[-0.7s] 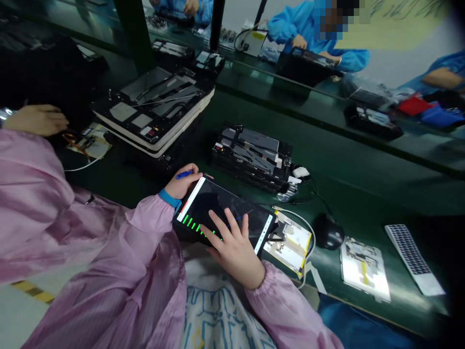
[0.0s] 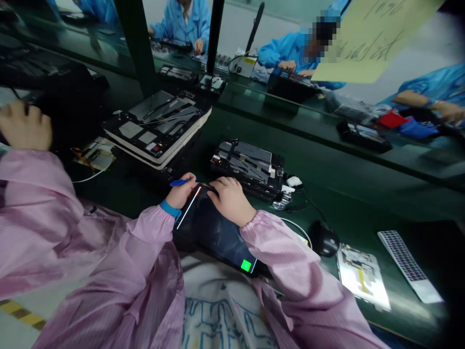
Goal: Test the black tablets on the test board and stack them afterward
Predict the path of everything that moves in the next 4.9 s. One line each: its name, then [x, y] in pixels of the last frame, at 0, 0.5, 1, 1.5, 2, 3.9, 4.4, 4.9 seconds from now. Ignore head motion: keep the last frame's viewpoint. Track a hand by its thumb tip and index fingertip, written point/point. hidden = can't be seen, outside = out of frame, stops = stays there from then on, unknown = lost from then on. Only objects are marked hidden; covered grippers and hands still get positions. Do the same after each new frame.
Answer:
black tablet: [217, 231] [216, 234] [216, 241] [219, 237] [224, 236] [221, 226] stops
blue pen: [179, 182] [172, 192] [136, 187] hidden hidden [151, 183] stops
clear protective film: hidden hidden hidden hidden [225, 227] [249, 257] [224, 266] [290, 235]
left hand: [198, 178]/[194, 182] [188, 184]/[190, 186] [145, 192]/[144, 197] [178, 203]/[179, 202] [186, 195]/[188, 194] [187, 198]/[185, 192] stops
right hand: [209, 192]/[208, 186] [204, 189]/[199, 191] [203, 191]/[198, 195] [204, 190]/[203, 194] [214, 197]/[217, 200] [265, 284]/[262, 273] outside/[204, 316] [343, 216]/[331, 219]

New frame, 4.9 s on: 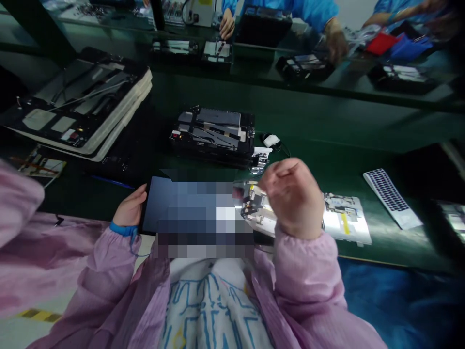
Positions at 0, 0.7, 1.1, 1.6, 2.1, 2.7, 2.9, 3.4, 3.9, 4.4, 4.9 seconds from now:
clear protective film: [243, 206] [223, 212] hidden hidden hidden hidden hidden hidden hidden hidden hidden
white charging cable: [283, 193] [283, 193] [283, 193] [283, 193] [283, 193] [283, 193] [283, 193] [283, 193] [288, 195] [288, 206] [289, 204]
left hand: [151, 190]/[149, 185] [151, 193]/[150, 187] [149, 196]/[154, 187] [148, 197]/[155, 187] [148, 196]/[153, 188] [150, 192]/[154, 185] [150, 192]/[155, 185] [150, 190]/[153, 185] [150, 186]/[151, 181] [151, 182]/[153, 178] [154, 181]/[156, 179]
right hand: [292, 171]/[282, 178] [266, 168]/[254, 174] [178, 226]/[174, 221] [177, 236]/[166, 211] [217, 230]/[212, 213] [217, 250]/[209, 221] [211, 245]/[193, 233] [203, 246]/[188, 234] [256, 178]/[256, 180] [250, 211]/[246, 211] [252, 213]/[247, 213]

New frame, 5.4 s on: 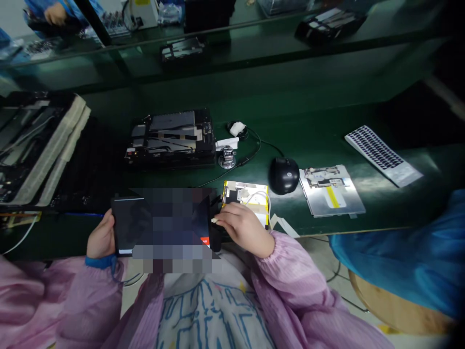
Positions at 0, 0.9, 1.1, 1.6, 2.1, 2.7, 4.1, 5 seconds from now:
white charging cable: [261, 196] [243, 201] [234, 204] [245, 202] [251, 198] [249, 198] stops
left hand: [119, 212]/[120, 205] [116, 220]/[117, 213] [112, 221]/[120, 213] [118, 222]/[123, 213] stops
right hand: [217, 221]/[213, 221] [207, 227]/[206, 227] [206, 228]/[205, 230] [212, 227]/[211, 231] [214, 222]/[214, 228] [211, 222]/[213, 226] [212, 228]/[210, 225] [209, 225]/[208, 220]

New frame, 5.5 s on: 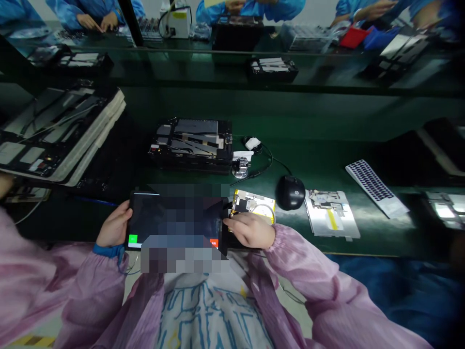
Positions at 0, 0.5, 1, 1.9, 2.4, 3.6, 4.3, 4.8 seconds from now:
white charging cable: [267, 207] [269, 193] stops
black cable with plug: [243, 180] [249, 177] [254, 183] [242, 189] [238, 190] [234, 185] stops
left hand: [137, 208]/[137, 201] [137, 208]/[136, 201] [138, 208]/[138, 200] [141, 207]/[140, 198] [140, 207]/[141, 199] [134, 211]/[141, 203] [125, 234]/[134, 198] [128, 230]/[135, 200]
right hand: [231, 228]/[222, 224] [217, 189]/[217, 190] [231, 201]/[234, 203] [227, 225]/[228, 226] [223, 225]/[227, 229] [231, 216]/[227, 215] [219, 232]/[216, 223] [200, 256]/[186, 247]

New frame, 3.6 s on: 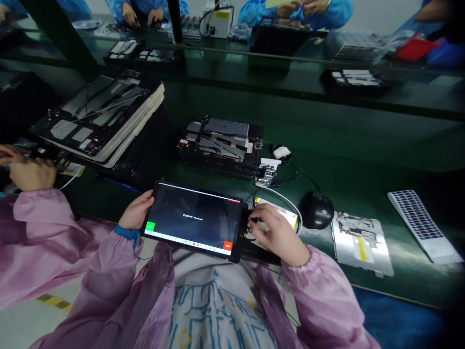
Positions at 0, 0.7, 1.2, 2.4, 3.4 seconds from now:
left hand: [158, 197]/[163, 191] [148, 218]/[158, 186] [151, 215]/[158, 187] [151, 217]/[158, 184] [153, 213]/[159, 181]
right hand: [253, 221]/[250, 219] [240, 235]/[238, 224] [214, 254]/[202, 242] [225, 254]/[238, 230] [224, 253]/[228, 245]

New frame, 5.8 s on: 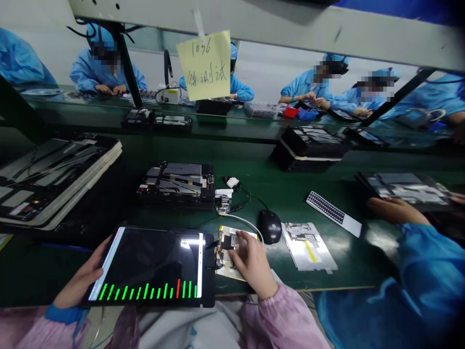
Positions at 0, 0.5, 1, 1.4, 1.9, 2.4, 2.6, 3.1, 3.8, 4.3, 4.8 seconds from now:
black tablet: [151, 266] [152, 266] [154, 266] [153, 267] [154, 266] [154, 267] [155, 269] [153, 276] [162, 291] [162, 277] [164, 270]
blue pen: [70, 246] [70, 246] [70, 246] [70, 246] [70, 246] [70, 246] [70, 246] [70, 246] [70, 246] [56, 251] [85, 294]
left hand: [102, 262]/[110, 234] [105, 259]/[110, 230] [110, 257]/[114, 232] [111, 255]/[115, 232] [114, 255]/[117, 232] [112, 257]/[116, 235] [111, 259]/[115, 234] [103, 271]/[105, 242] [96, 306]/[115, 296] [84, 260]/[94, 254] [77, 279]/[75, 281]
right hand: [233, 249]/[238, 233] [227, 254]/[222, 246] [225, 259]/[220, 248] [226, 255]/[225, 249] [226, 253]/[222, 253] [228, 253]/[223, 253] [228, 254]/[223, 253] [228, 259]/[222, 256] [223, 277]/[210, 267] [202, 278]/[202, 279] [202, 256]/[195, 239]

